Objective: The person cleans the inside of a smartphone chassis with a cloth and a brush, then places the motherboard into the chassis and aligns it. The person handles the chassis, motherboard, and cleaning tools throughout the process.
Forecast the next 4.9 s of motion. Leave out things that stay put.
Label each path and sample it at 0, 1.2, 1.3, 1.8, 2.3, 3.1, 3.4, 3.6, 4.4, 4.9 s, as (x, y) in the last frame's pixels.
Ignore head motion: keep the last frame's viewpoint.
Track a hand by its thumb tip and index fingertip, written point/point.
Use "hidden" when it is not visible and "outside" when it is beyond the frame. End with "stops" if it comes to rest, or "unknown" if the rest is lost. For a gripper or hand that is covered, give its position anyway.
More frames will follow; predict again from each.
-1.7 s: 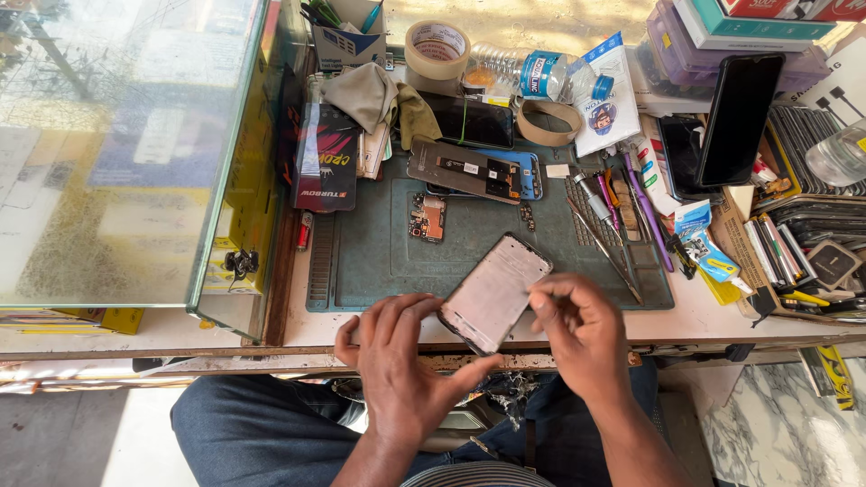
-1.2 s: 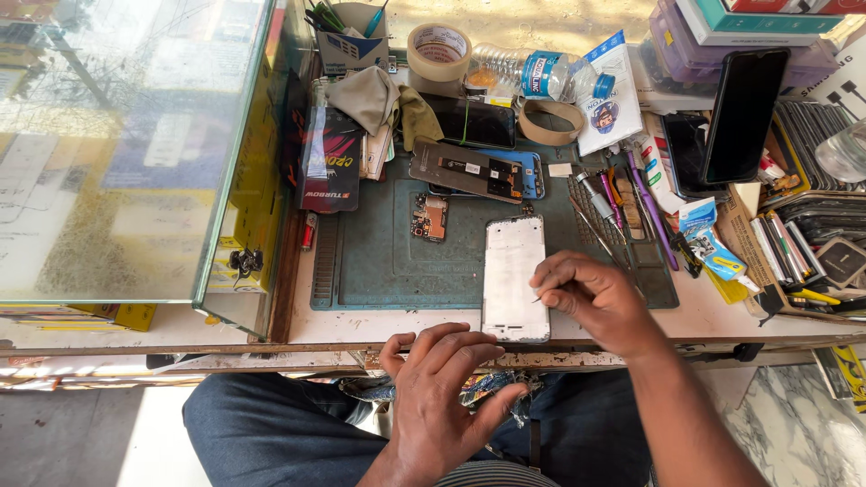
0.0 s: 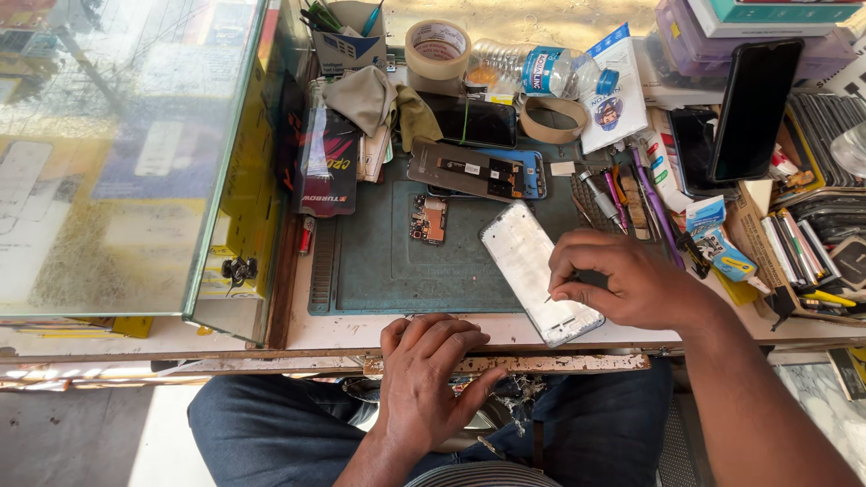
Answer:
smartphone chassis: (541, 275) (501, 294) (503, 295) (497, 294) (504, 295) (500, 298) (499, 300) (503, 302) stops
thin metal scraping pick: (549, 299) (530, 310) (530, 299) (490, 272) (484, 256) (450, 253) (443, 264) (448, 266) (459, 277) (462, 279)
left hand: (500, 372)/(479, 338) (505, 371)/(477, 317) (506, 367)/(478, 316) (492, 333)/(441, 271) (498, 330)/(428, 265) (500, 325)/(428, 261) (497, 327)/(427, 266) (496, 326)/(429, 266) (497, 325)/(429, 263) (498, 325)/(431, 258)
right hand: (561, 302)/(569, 292) (538, 310)/(540, 306) (535, 301)/(538, 294) (500, 274)/(505, 266) (492, 259)/(492, 249) (454, 254)/(456, 249) (446, 267)/(448, 262) (455, 268)/(454, 261) (464, 274)/(462, 269) (467, 275)/(466, 270)

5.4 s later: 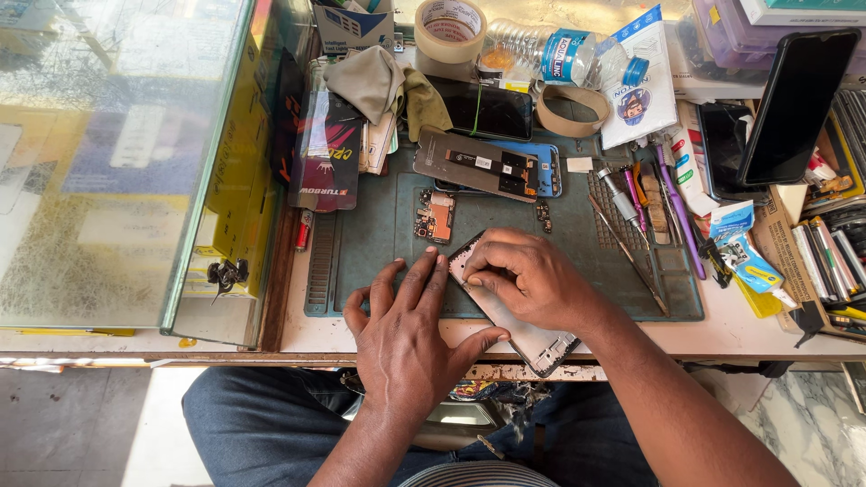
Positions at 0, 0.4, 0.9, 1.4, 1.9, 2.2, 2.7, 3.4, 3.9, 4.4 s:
smartphone chassis: (514, 306) (514, 306) (513, 305) (512, 305) (505, 303) (505, 301) (505, 300) (514, 299) (499, 283) (495, 286)
thin metal scraping pick: (467, 283) (472, 288) (476, 293) (474, 294) (489, 309) (499, 313) (508, 326) (521, 301) (501, 319) (488, 261)
left hand: (506, 339)/(435, 264) (507, 338)/(435, 262) (509, 338)/(435, 262) (516, 358)/(434, 260) (513, 354)/(434, 260) (514, 354)/(434, 258) (515, 359)/(435, 258) (558, 427)/(465, 271) (465, 355)/(452, 270) (521, 367)/(441, 279)
right hand: (475, 279)/(472, 276) (479, 288)/(478, 279) (482, 294)/(482, 286) (482, 294)/(481, 286) (498, 310)/(499, 304) (506, 315)/(510, 306) (515, 331)/(515, 320) (526, 303)/(533, 294) (509, 324)/(507, 316) (500, 269)/(495, 253)

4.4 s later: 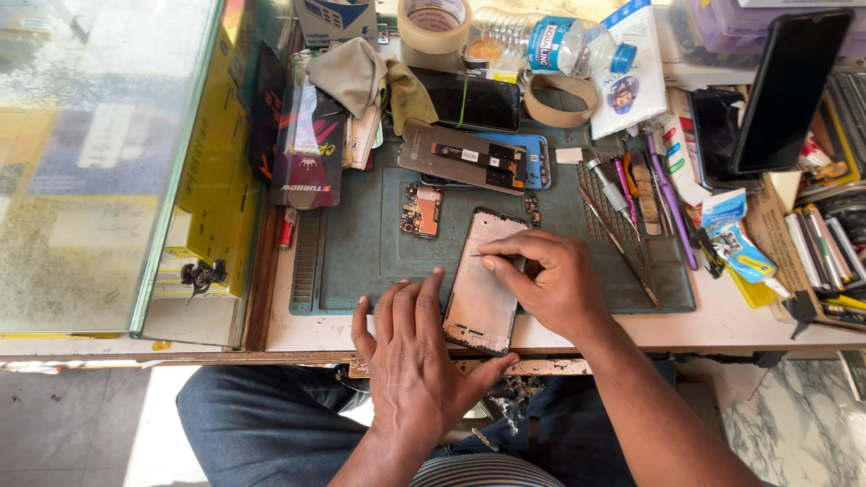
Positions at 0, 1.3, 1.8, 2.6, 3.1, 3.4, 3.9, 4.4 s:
smartphone chassis: (486, 281) (481, 288) (479, 291) stops
thin metal scraping pick: (479, 256) (458, 283) (467, 265) (505, 215) (505, 216) (505, 216) (470, 260) (452, 289)
left hand: (512, 363)/(429, 274) (495, 362)/(427, 310) (496, 368)/(427, 315) (493, 369)/(424, 320) (494, 370)/(425, 319) (492, 368)/(427, 319) stops
right hand: (491, 263)/(486, 247) (466, 288)/(475, 284) (473, 267)/(483, 265) (512, 217)/(517, 215) (510, 219)/(516, 216) (511, 220)/(516, 218) (473, 263)/(481, 262) (455, 292)/(460, 290)

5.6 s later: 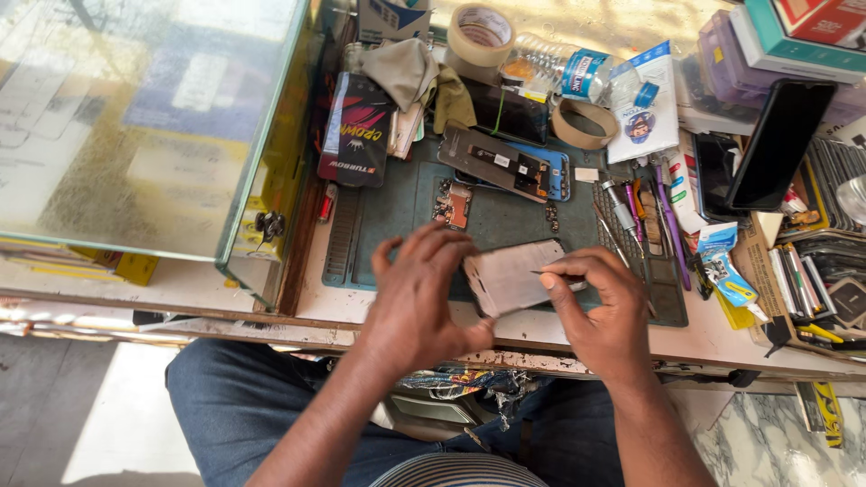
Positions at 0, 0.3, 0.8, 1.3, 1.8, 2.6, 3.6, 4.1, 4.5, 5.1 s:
smartphone chassis: (524, 276) (509, 270) (503, 266) (512, 265) (505, 266) stops
thin metal scraping pick: (539, 272) (508, 258) (467, 247) (458, 249) (479, 267) (482, 248) (477, 245) stops
left hand: (481, 332)/(468, 254) (467, 315)/(454, 229) (466, 305)/(450, 267) stops
right hand: (544, 277)/(548, 270) (515, 266)/(517, 256) (474, 250)/(480, 247) (462, 253)/(473, 252) (486, 251)/(499, 258) (486, 251)/(492, 254) (486, 246)/(491, 243) (482, 243)/(485, 238) stops

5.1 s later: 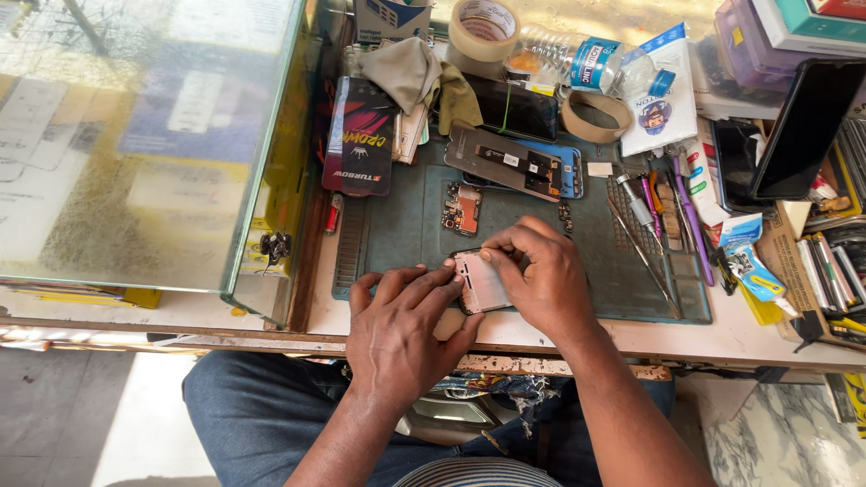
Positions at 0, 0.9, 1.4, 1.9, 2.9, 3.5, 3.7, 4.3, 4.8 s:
thin metal scraping pick: (479, 252) (479, 252) (475, 252) (474, 253) (483, 252) (467, 272) (468, 272) (471, 258) (461, 258)
left hand: (476, 319)/(457, 281) (475, 316)/(455, 281) (476, 316)/(455, 279) (477, 315)/(457, 282) (475, 318)/(455, 282) (469, 294)/(456, 265) (447, 276)/(444, 273) (481, 327)/(437, 248) (482, 329)/(442, 250)
right hand: (485, 252)/(487, 248) (483, 255)/(487, 252) (478, 255)/(481, 251) (479, 252)/(484, 251) (486, 253)/(490, 252) (475, 276)/(475, 265) (475, 273)/(480, 266) (471, 261)/(465, 236) (463, 262)/(460, 235)

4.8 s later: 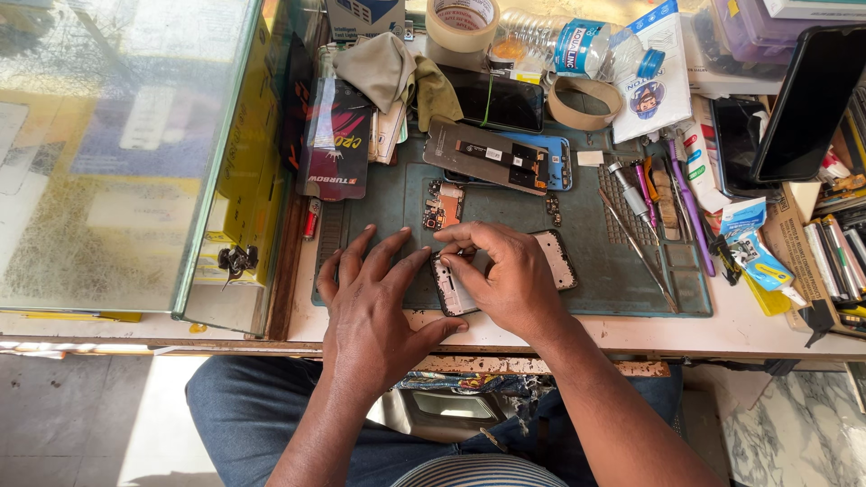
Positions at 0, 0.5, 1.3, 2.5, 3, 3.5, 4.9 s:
smartphone chassis: (503, 272) (503, 273) (506, 272) (482, 251) (475, 314) (503, 316) (518, 311)
thin metal scraping pick: (441, 258) (441, 261) (454, 309) (626, 242) (591, 280) hidden (551, 268)
left hand: (465, 330)/(423, 250) (466, 331)/(427, 249) (465, 318)/(428, 252) (464, 275)/(423, 183) (472, 223)/(512, 215) (424, 234)/(473, 233) (509, 373)/(455, 299)
right hand: (443, 262)/(439, 236) (444, 263)/(443, 238) (458, 311)/(470, 295) (637, 257)/(634, 244) (598, 279)/(580, 275) (580, 272)/(573, 262) (553, 271)/(553, 259)

